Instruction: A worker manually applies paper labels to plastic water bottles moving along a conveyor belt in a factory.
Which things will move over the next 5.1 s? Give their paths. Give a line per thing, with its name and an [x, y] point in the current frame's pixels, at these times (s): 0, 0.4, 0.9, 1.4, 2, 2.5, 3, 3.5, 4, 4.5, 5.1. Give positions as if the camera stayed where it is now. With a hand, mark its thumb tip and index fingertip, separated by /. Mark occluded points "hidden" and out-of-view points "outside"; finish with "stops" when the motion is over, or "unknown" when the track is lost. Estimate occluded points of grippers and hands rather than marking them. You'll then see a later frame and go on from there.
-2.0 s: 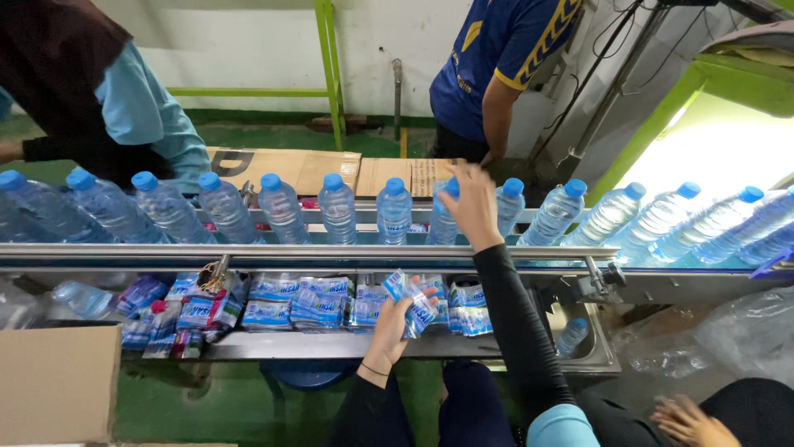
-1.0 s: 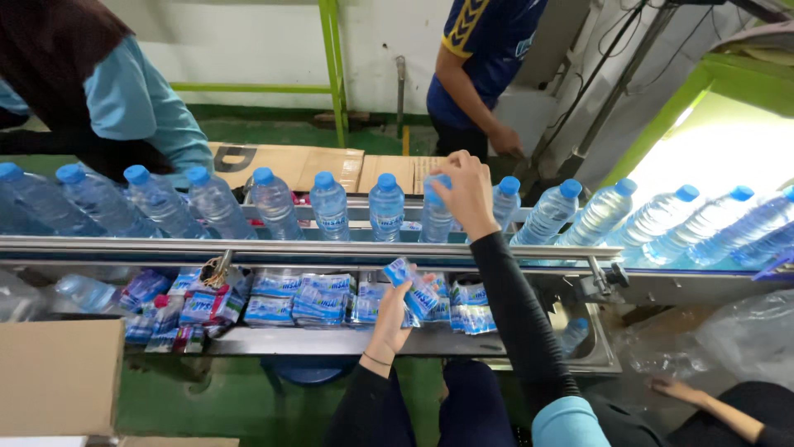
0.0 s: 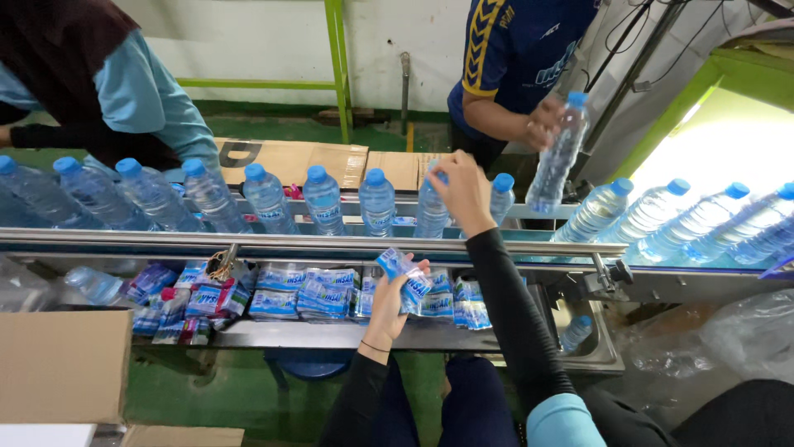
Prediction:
bunch of blue bottle labels: [404, 277] [384, 266] [393, 272] [384, 286] [374, 289] [391, 260] [389, 262] [356, 272] [365, 251] [399, 190] [346, 215]
bunch of blue bottle labels: hidden hidden hidden hidden hidden [379, 298] [379, 298] [379, 298] [379, 298] [381, 296] [371, 259]
blue bottle label: [434, 176] [389, 217] stops
blue bottle label: hidden hidden [457, 178] [382, 177] [77, 234] stops
blue bottle label: hidden hidden hidden hidden hidden [409, 263] [410, 283] [347, 193] [290, 221] stops
left hand: [409, 282]/[413, 263] [395, 269]/[395, 265] [393, 270]/[409, 269] [386, 280]/[390, 265] [376, 284]/[376, 271] [409, 265]/[404, 257] [416, 268]/[402, 243] [357, 269]/[360, 256] [359, 267]/[348, 249] [392, 337]/[397, 284] [379, 272]/[377, 257]
right hand: [424, 179]/[433, 180] [396, 230]/[429, 192] [447, 194]/[451, 186] [383, 186]/[398, 167] [358, 223]/[398, 176] [418, 272]/[421, 263] [412, 308]/[412, 295] [335, 197]/[346, 147] [381, 246]/[383, 239] [399, 183]/[402, 172] [415, 236]/[427, 212]

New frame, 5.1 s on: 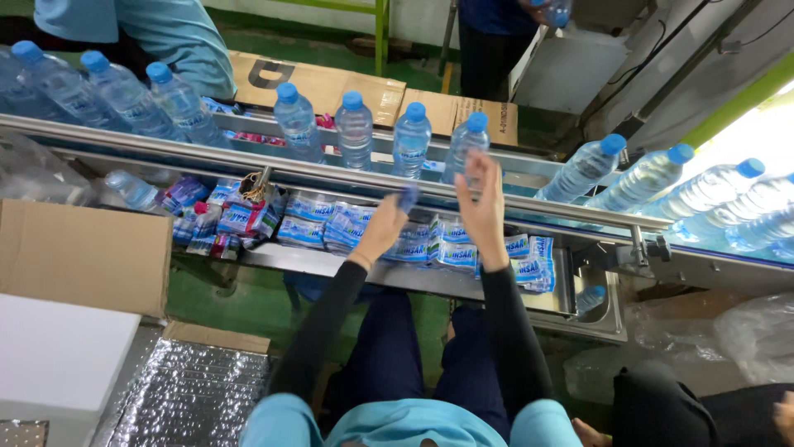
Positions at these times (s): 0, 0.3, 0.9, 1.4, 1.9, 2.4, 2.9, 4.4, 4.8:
bunch of blue bottle labels: [406, 201] [415, 221] [409, 229] [374, 224] [410, 220] [395, 220] [388, 204] [378, 203] [403, 215]
blue bottle label: hidden [420, 199] [435, 106] [351, 139] stops
blue bottle label: hidden hidden hidden hidden [427, 174] [419, 133] [271, 124] stops
blue bottle label: hidden hidden hidden hidden hidden hidden [436, 194] [392, 145] [392, 145]
left hand: [411, 215]/[410, 199] [423, 216]/[425, 209] [413, 216]/[423, 218] [386, 223]/[378, 219] [407, 201]/[420, 206] [400, 229]/[390, 225] [402, 201]/[396, 190] [391, 199]/[390, 199] [399, 200]/[413, 205]
right hand: [458, 181]/[474, 158] [422, 220]/[431, 207] [420, 106]/[418, 100] [337, 146]/[385, 73] [424, 196]/[423, 175] [388, 140]/[428, 87] [430, 185]/[435, 179] [389, 210]/[402, 178] [434, 127]/[424, 120]

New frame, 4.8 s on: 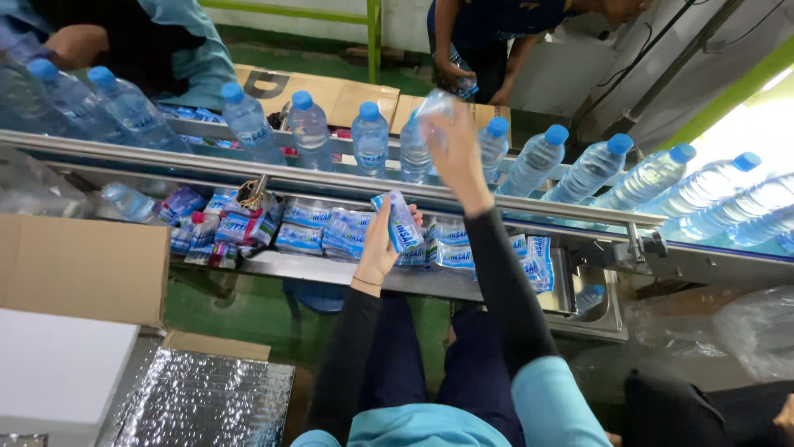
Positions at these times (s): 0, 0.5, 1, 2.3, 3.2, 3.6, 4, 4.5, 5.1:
bunch of blue bottle labels: [398, 221] [365, 216] [399, 220] [443, 246] [463, 238] [453, 242] [453, 228] [487, 241] [459, 225]
blue bottle label: [434, 114] [361, 148] [361, 148] [361, 148] hidden hidden hidden hidden hidden
blue bottle label: hidden hidden [410, 189] [351, 144] [351, 144] [351, 144] [351, 144] [351, 144] hidden
blue bottle label: hidden hidden hidden [516, 125] [465, 167] stops
blue bottle label: hidden hidden hidden hidden [538, 238] [564, 149] [530, 169] stops
blue bottle label: hidden hidden hidden hidden hidden hidden [496, 215] [702, 151] [624, 178]
left hand: [394, 206]/[408, 210] [377, 215]/[368, 204] [412, 209]/[406, 200] [445, 246]/[439, 245] [477, 230]/[472, 221] [465, 245]/[464, 238] [465, 222]/[458, 218] [497, 238]/[500, 231] [475, 235]/[466, 227]
right hand: [426, 133]/[416, 126] [369, 156]/[403, 113] [413, 205]/[405, 190] [496, 122]/[502, 130] [489, 231]/[478, 226] [508, 140]/[537, 103] [458, 243]/[467, 221] [590, 163]/[596, 147] [509, 197]/[541, 170]

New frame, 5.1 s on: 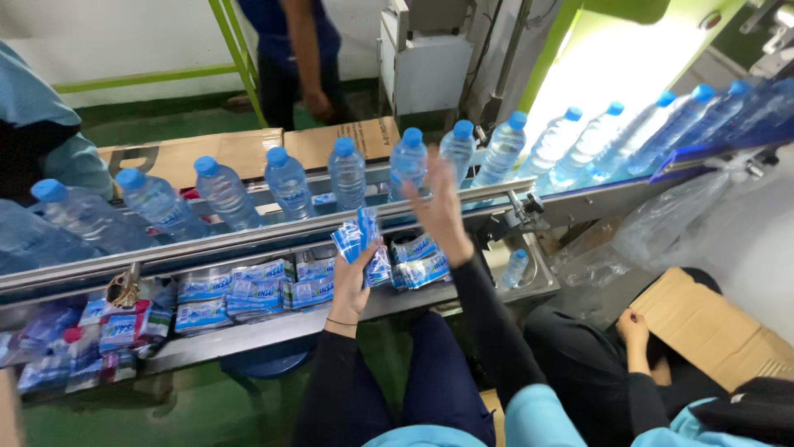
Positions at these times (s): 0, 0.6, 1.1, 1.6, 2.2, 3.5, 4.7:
bunch of blue bottle labels: [362, 246] [396, 267] [372, 258] [408, 251] [385, 245] [383, 246] [398, 262]
blue bottle label: hidden [484, 123] [426, 171] stops
blue bottle label: hidden hidden hidden [428, 222] [476, 152] [245, 206] [245, 206]
left hand: [379, 250]/[371, 245] [398, 264]/[401, 256] [385, 254]/[380, 247] [414, 229]/[398, 241] [403, 252]/[399, 243] [396, 250]/[394, 239] [406, 253]/[402, 255]
right hand: [394, 205]/[413, 172] [471, 115]/[469, 122] [442, 165]/[479, 132] [425, 240]/[408, 221] [448, 160]/[496, 105] [432, 162]/[481, 116] [465, 118]/[469, 121]

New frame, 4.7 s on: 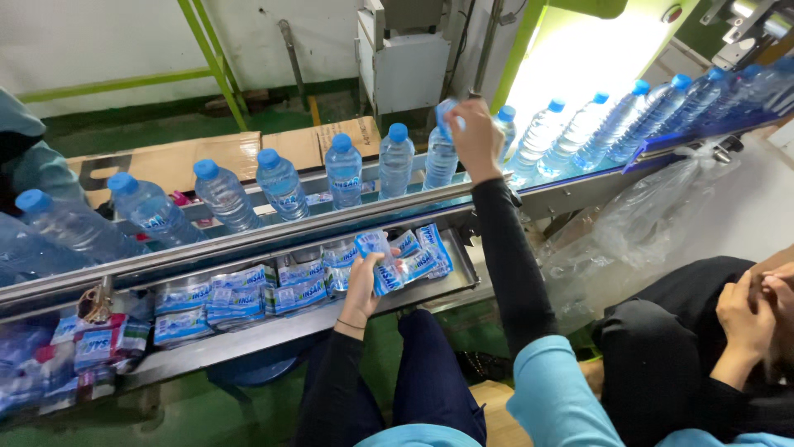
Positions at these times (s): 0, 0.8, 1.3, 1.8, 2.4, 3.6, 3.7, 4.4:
bunch of blue bottle labels: [378, 261] [364, 247] [367, 249] [381, 257] [373, 238] [381, 242] [385, 239] [378, 273]
blue bottle label: [449, 120] [372, 169] stops
blue bottle label: hidden hidden [369, 238] [441, 133] [322, 189] stops
blue bottle label: hidden hidden hidden hidden [382, 214] [401, 153] stops
blue bottle label: hidden hidden hidden hidden hidden [384, 224] [392, 220] [483, 125]
left hand: [386, 251]/[382, 253] [382, 247]/[378, 239] [376, 235]/[374, 237] [383, 254]/[370, 230] [384, 233]/[358, 217] [391, 230]/[365, 219] [394, 229]/[363, 218] [383, 260]/[363, 247]
right hand: [439, 115]/[443, 118] [370, 167]/[405, 100] [382, 270]/[380, 263] [428, 128]/[440, 104] [394, 237]/[395, 227] [392, 245]/[393, 225] [398, 238]/[402, 228] [471, 114]/[483, 93]

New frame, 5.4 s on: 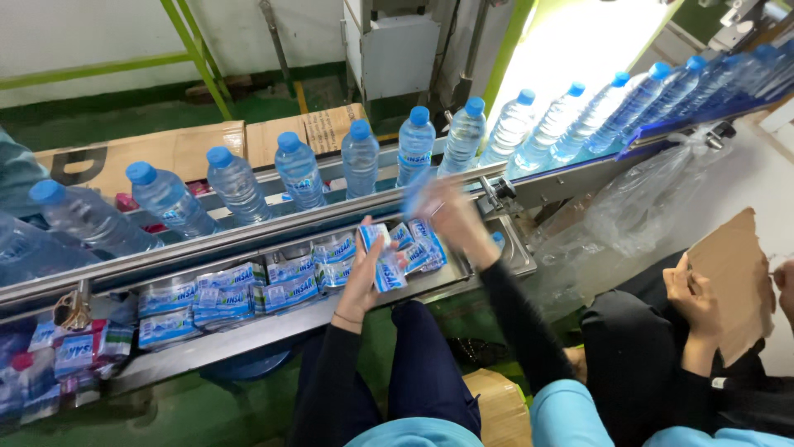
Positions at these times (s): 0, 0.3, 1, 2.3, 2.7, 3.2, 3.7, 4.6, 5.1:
bunch of blue bottle labels: [382, 257] [383, 269] [377, 249] [361, 254] [372, 267] [365, 268] [347, 257] [358, 264] [360, 264]
blue bottle label: [419, 192] [503, 104] [352, 178] stops
blue bottle label: hidden hidden [384, 233] [407, 162] stops
blue bottle label: hidden hidden hidden hidden [374, 217] [397, 153] [282, 202] stops
blue bottle label: hidden hidden hidden hidden hidden hidden [355, 252] [395, 169] [395, 169]
left hand: [384, 242]/[374, 226] [384, 258]/[377, 239] [385, 240]/[373, 228] [369, 246]/[354, 232] [368, 247]/[353, 247] [373, 260]/[360, 248] [366, 247]/[334, 233] [363, 262]/[347, 237] [370, 258]/[339, 245]
right hand: [414, 216]/[415, 210] [494, 88]/[498, 91] [393, 255]/[392, 231] [375, 259]/[372, 220] [381, 230]/[383, 230] [391, 139]/[426, 88] [386, 249]/[382, 242] [425, 152]/[467, 117] [385, 266]/[381, 263]

